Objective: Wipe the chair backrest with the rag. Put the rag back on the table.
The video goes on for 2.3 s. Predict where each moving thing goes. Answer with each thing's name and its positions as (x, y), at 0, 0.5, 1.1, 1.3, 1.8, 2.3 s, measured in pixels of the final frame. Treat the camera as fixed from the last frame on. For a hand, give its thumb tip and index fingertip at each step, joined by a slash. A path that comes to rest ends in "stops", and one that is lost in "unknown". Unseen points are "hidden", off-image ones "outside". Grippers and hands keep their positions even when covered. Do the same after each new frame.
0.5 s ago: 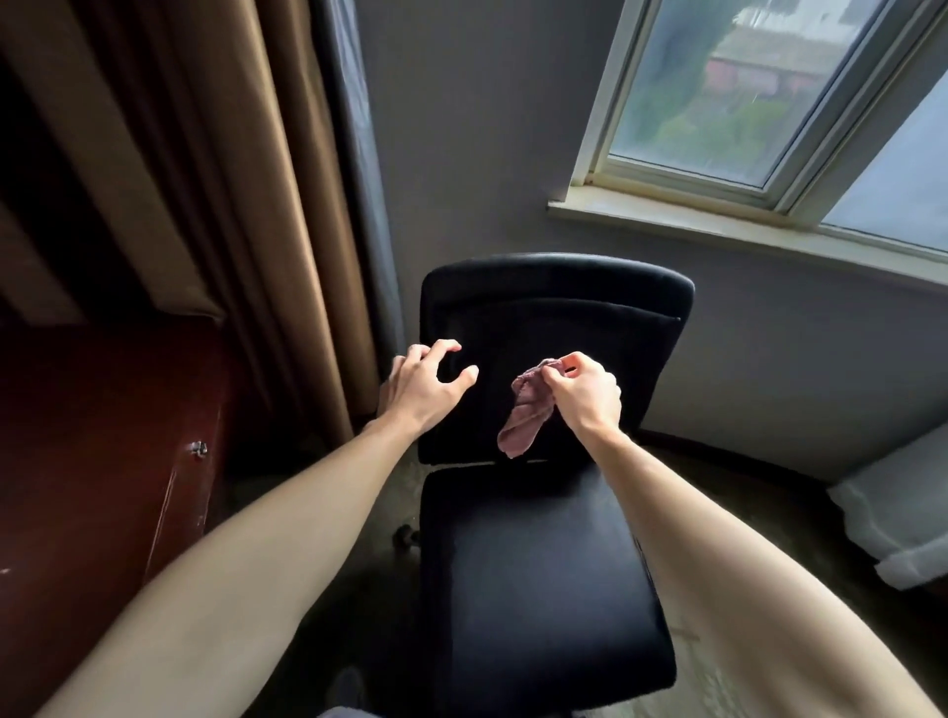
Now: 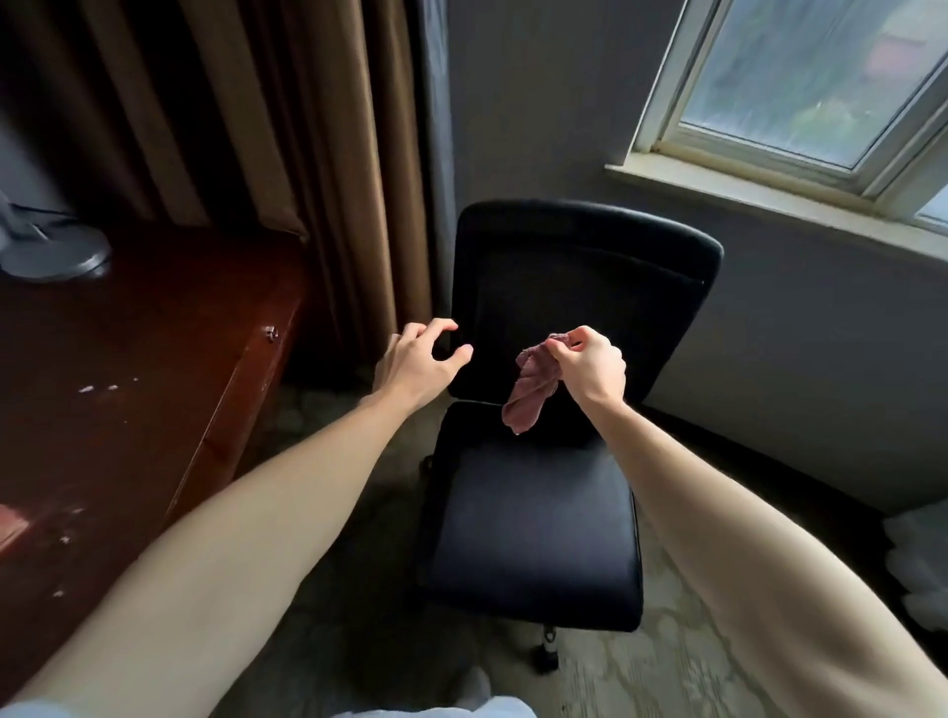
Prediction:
pink rag: (532, 383) (427, 486) (166, 637) (71, 654) outside outside
left hand: (466, 346)/(455, 327) (329, 465)/(319, 437) (4, 683)/outside outside outside outside
right hand: (551, 338)/(558, 343) (440, 431)/(449, 429) (155, 568)/(166, 563) (50, 587)/(64, 583) outside outside

